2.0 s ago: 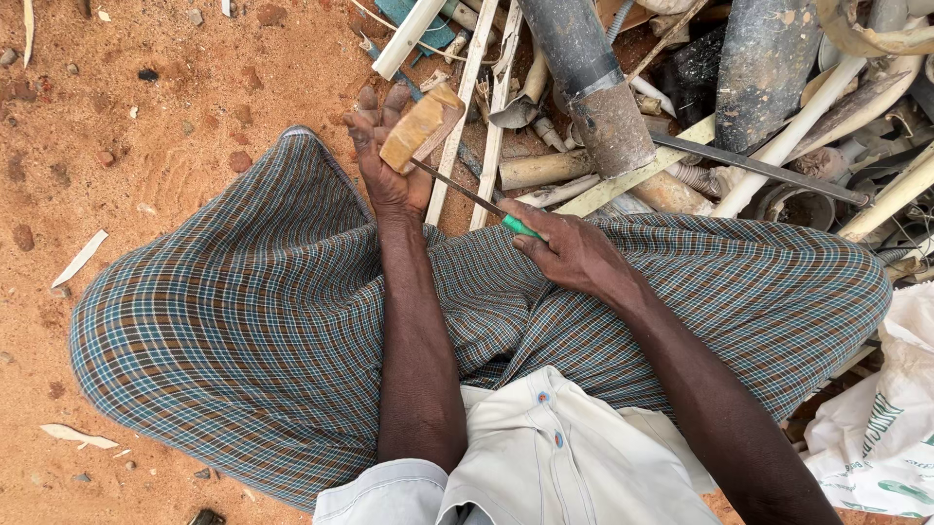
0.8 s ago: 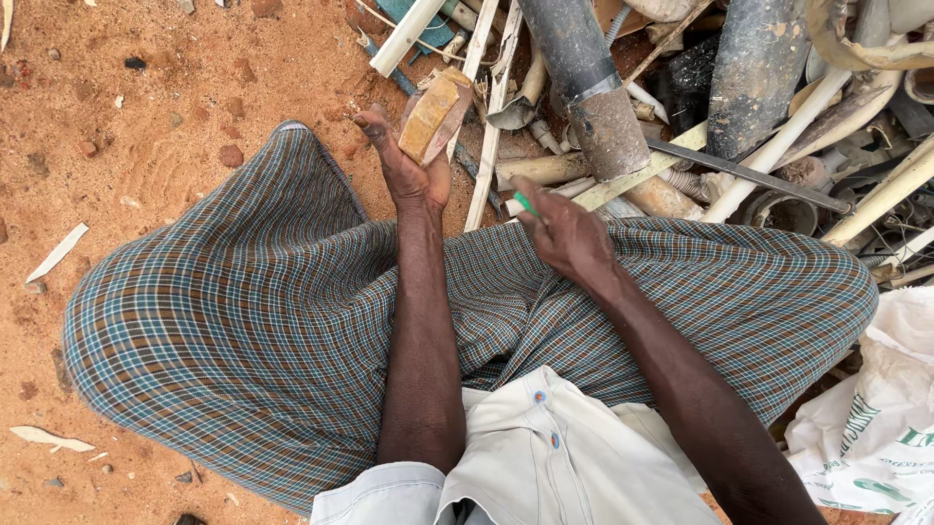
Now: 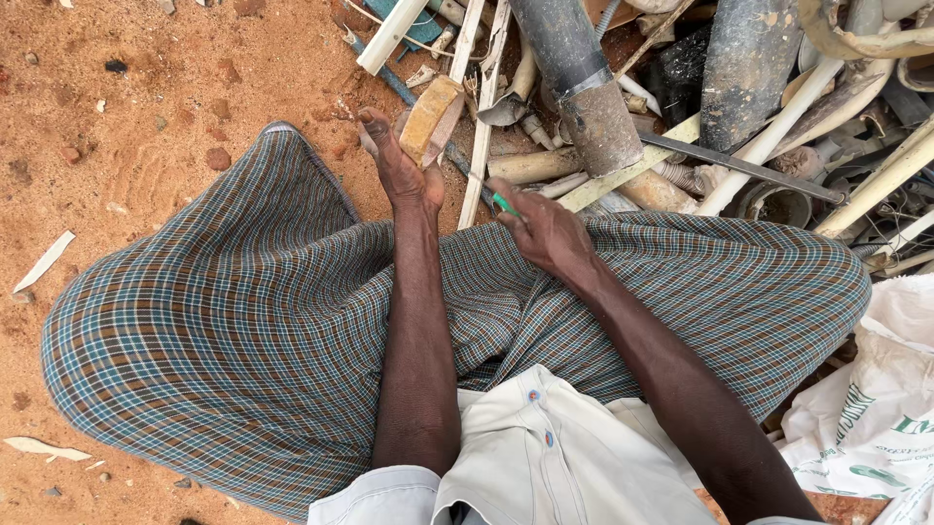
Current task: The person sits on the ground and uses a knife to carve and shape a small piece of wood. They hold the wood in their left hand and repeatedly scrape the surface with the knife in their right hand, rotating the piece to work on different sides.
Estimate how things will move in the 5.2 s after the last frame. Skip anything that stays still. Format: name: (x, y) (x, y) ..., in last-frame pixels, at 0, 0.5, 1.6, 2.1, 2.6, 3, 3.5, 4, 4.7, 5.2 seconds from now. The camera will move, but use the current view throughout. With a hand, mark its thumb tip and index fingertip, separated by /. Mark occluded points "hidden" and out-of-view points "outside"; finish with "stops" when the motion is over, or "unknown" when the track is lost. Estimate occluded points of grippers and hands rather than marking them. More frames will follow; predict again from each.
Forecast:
tan ring-shaped piece: (432, 120) (442, 127) (494, 134) (466, 109) (454, 110) (443, 103) (458, 110) (465, 105) (444, 93) (430, 103)
knife with green handle: (479, 182) (481, 185) (472, 139) (499, 163) (481, 176) (464, 174) (496, 156) (472, 171) (487, 161) (453, 175)
left hand: (371, 131)/(364, 132) (374, 126)/(374, 131) (431, 151)/(470, 122) (418, 149)/(452, 104) (412, 136)/(449, 106) (403, 128)/(447, 98) (414, 136)/(452, 99) (417, 125)/(460, 97) (408, 121)/(435, 98) (381, 131)/(433, 91)
right hand: (508, 213)/(499, 186) (511, 213)/(496, 176) (501, 196)/(507, 150) (515, 205)/(517, 165) (503, 212)/(498, 174) (494, 217)/(489, 173) (506, 193)/(506, 151) (502, 206)/(493, 163) (506, 201)/(504, 162) (484, 214)/(479, 171)

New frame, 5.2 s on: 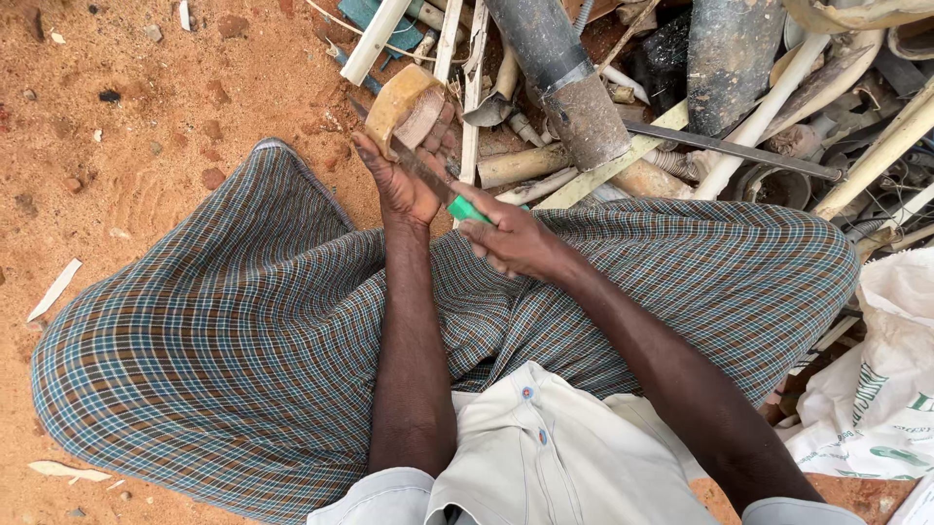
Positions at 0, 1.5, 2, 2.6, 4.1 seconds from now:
knife with green handle: (433, 181) (438, 178) (439, 184) (451, 172) (469, 166)
left hand: (358, 142)/(410, 98) (356, 129)/(385, 112) (357, 127)/(364, 120) (361, 123)/(353, 124) (423, 133)/(412, 136)
right hand: (466, 217)/(460, 174) (477, 224)/(470, 185) (478, 221)/(465, 186) (484, 215)/(474, 175) (495, 202)/(487, 164)

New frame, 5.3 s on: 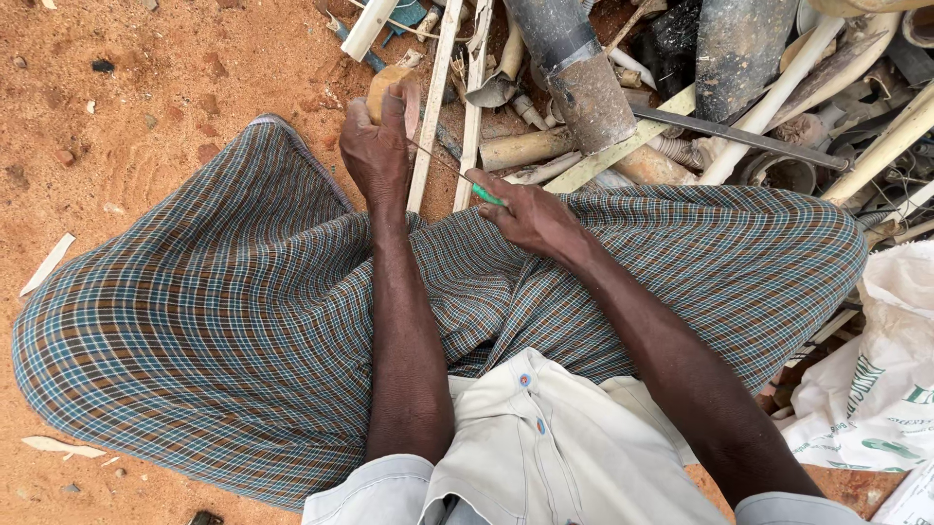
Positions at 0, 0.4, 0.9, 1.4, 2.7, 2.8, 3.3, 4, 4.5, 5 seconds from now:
tan ring-shaped piece: (393, 96) (398, 94) (404, 91) (431, 92) (376, 77) (366, 86) (397, 82) (405, 85) (399, 85) (405, 95)
knife with green handle: (454, 172) (458, 166) (458, 161) (483, 125) (473, 125) (481, 110) (463, 130) (453, 128) (453, 121) (445, 141)
left hand: (395, 88)/(386, 126) (402, 91)/(389, 125) (411, 95)/(399, 119) (438, 100)/(426, 108) (373, 92)/(375, 89) (361, 95)/(373, 90) (381, 94)/(378, 79) (390, 93)/(410, 84) (396, 83)/(402, 70) (370, 98)/(396, 78)
right hand: (485, 207)/(476, 170) (488, 200)/(477, 166) (486, 197)/(475, 155) (502, 168)/(498, 127) (498, 182)/(497, 134) (507, 175)/(511, 131) (485, 187)/(485, 139) (490, 182)/(483, 134) (498, 180)/(488, 133) (479, 190)/(473, 144)

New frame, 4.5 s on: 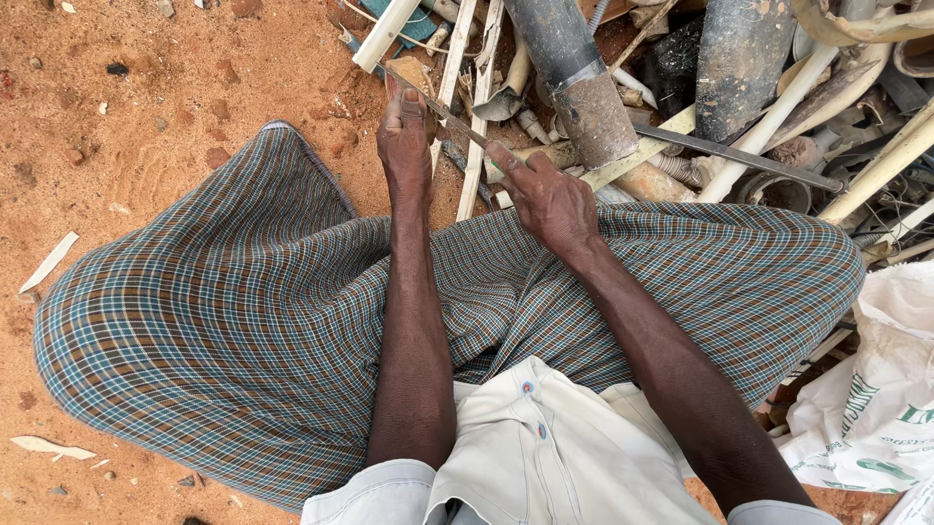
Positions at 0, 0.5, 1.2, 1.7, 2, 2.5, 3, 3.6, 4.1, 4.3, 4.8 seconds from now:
tan ring-shaped piece: (412, 93) (418, 103) (407, 108) stops
knife with green handle: (464, 130) (455, 148) (455, 156) (455, 158) (461, 153) (463, 147) (456, 153) (461, 148) (452, 157) (459, 149) (455, 158)
left hand: (410, 91)/(414, 79) (384, 105)/(408, 86) (375, 106)/(390, 80) (380, 102)/(391, 78) (383, 110)/(375, 105) (383, 104)/(395, 94) (381, 104)/(388, 91) (383, 116)/(383, 103) (375, 110)/(380, 93) (375, 107)/(393, 89) (382, 107)/(372, 111)
right hand: (505, 188)/(497, 142) (487, 198)/(483, 153) (484, 206)/(481, 159) (486, 198)/(479, 153) (494, 194)/(483, 149) (496, 189)/(485, 147) (485, 198)/(479, 152) (495, 190)/(484, 145) (482, 204)/(474, 157) (492, 191)/(482, 146) (482, 201)/(475, 155)

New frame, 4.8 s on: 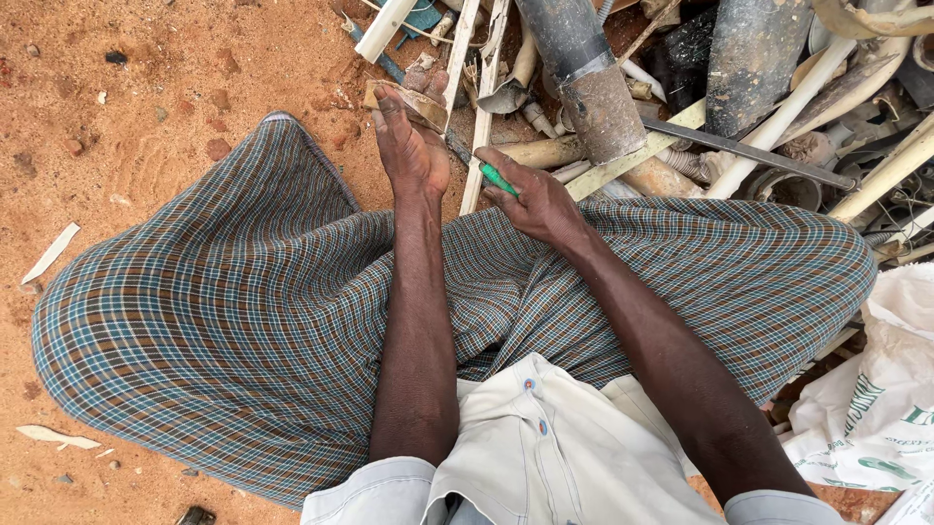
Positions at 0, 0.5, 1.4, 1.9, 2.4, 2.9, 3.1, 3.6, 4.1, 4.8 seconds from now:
tan ring-shaped piece: (406, 105) (406, 106) (409, 106) (425, 109) (427, 92) (423, 95) (444, 95) (440, 97) (453, 99) (450, 92)
knife with green handle: (460, 152) (463, 139) (454, 152) (470, 138) (476, 130) (464, 141) (476, 134) (473, 138) (489, 131) (487, 122)
left hand: (386, 98)/(375, 102) (385, 99)/(389, 86) (366, 108)/(385, 95) (381, 96)/(412, 91) (455, 114)/(415, 88) (462, 125)/(434, 100) (462, 114)/(448, 120) (458, 115)/(447, 133) (461, 111)/(450, 138) (446, 104)/(451, 130)
right hand: (486, 196)/(480, 149) (495, 185)/(496, 162) (481, 199)/(473, 156) (497, 186)/(489, 140) (504, 186)/(503, 137) (499, 194)/(493, 145) (507, 186)/(504, 142) (505, 190)/(501, 142) (523, 172)/(512, 132) (510, 169)/(507, 125)

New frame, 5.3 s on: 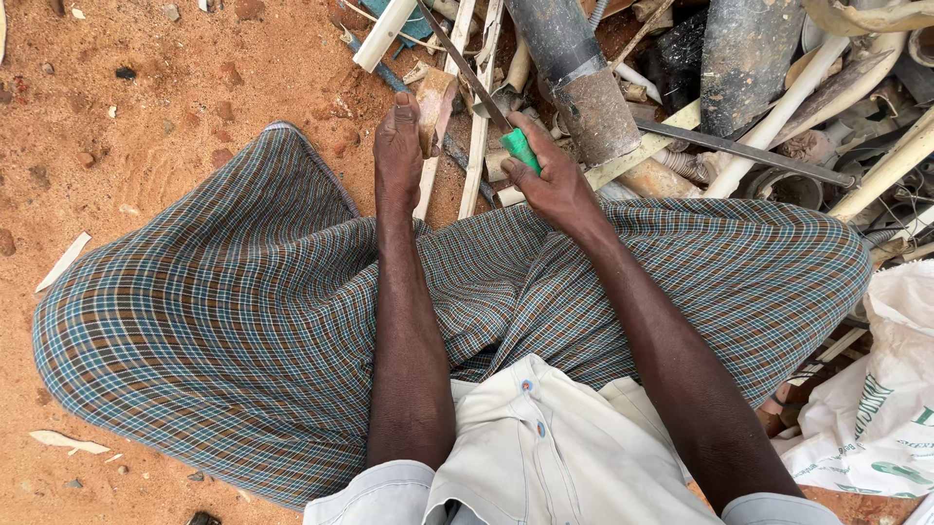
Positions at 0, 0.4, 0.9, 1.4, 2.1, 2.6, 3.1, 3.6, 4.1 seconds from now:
tan ring-shaped piece: (435, 109) (447, 152) (457, 137) (472, 135) (488, 128) (485, 120) (424, 100) (423, 103) (430, 108)
knife with green handle: (489, 105) (500, 104) (504, 98) (523, 88) (534, 84) (499, 113) (487, 113) (460, 148) (468, 151)
left hand: (401, 98)/(416, 130) (400, 97)/(416, 130) (383, 99)/(417, 113) (397, 95)/(437, 107) (416, 114)/(439, 110) (430, 102)/(484, 115) (392, 96)/(432, 79) (390, 106)/(424, 78) (400, 103)/(436, 94)
right hand: (504, 167)/(513, 113) (512, 163)/(523, 113) (505, 159)/(512, 112) (512, 147)/(528, 102) (523, 141)/(542, 92) (508, 160)/(514, 115) (504, 176)/(508, 134) (480, 198)/(479, 151) (487, 187)/(483, 146)

